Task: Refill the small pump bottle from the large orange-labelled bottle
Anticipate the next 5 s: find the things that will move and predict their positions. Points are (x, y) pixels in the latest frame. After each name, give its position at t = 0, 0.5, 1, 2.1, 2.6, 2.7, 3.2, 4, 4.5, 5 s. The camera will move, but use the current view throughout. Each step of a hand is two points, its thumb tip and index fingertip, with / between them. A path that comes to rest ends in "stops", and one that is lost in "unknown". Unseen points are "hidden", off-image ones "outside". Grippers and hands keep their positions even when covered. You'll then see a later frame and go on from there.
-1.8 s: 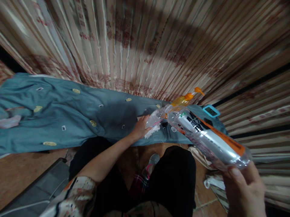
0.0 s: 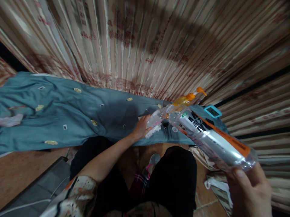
large clear bottle with orange and silver label: (212, 137) (212, 137) (212, 137) (214, 136) (215, 135) (215, 135) (215, 135) stops
right hand: (227, 162)/(235, 149) (228, 162)/(236, 148) (228, 163)/(236, 152) (232, 160)/(239, 147) (233, 160)/(241, 145) (233, 160)/(241, 145) (233, 161)/(242, 146) (234, 160)/(242, 146) (234, 160)/(244, 145) (234, 159)/(247, 143)

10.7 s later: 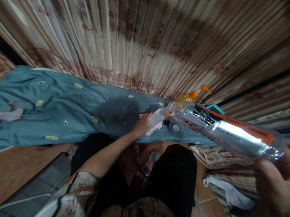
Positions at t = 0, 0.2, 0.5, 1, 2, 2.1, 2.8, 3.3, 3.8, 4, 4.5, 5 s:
large clear bottle with orange and silver label: (227, 130) (227, 129) (227, 129) (228, 129) (230, 129) (230, 129) (231, 128) (231, 127) (229, 124) (228, 122) (225, 121) (226, 121)
right hand: (250, 155)/(263, 137) (252, 155)/(259, 138) (253, 156)/(263, 137) (253, 154)/(267, 137) (251, 150)/(269, 132) (251, 149)/(273, 131) (251, 153)/(268, 134) (253, 151)/(269, 131) (255, 147)/(272, 128) (252, 145)/(265, 124) (251, 141)/(259, 124) (251, 140)/(262, 121)

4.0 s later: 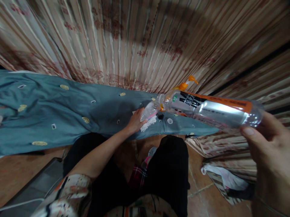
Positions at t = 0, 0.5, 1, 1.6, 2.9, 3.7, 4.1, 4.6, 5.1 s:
large clear bottle with orange and silver label: (213, 109) (210, 109) (210, 108) (211, 108) (215, 107) (215, 106) stops
right hand: (234, 127)/(244, 107) (232, 124)/(239, 108) (232, 122)/(241, 104) (238, 120)/(246, 103) (243, 117)/(249, 101) (240, 118)/(248, 98) (241, 119)/(250, 96) (240, 117)/(250, 94) (242, 116)/(252, 93)

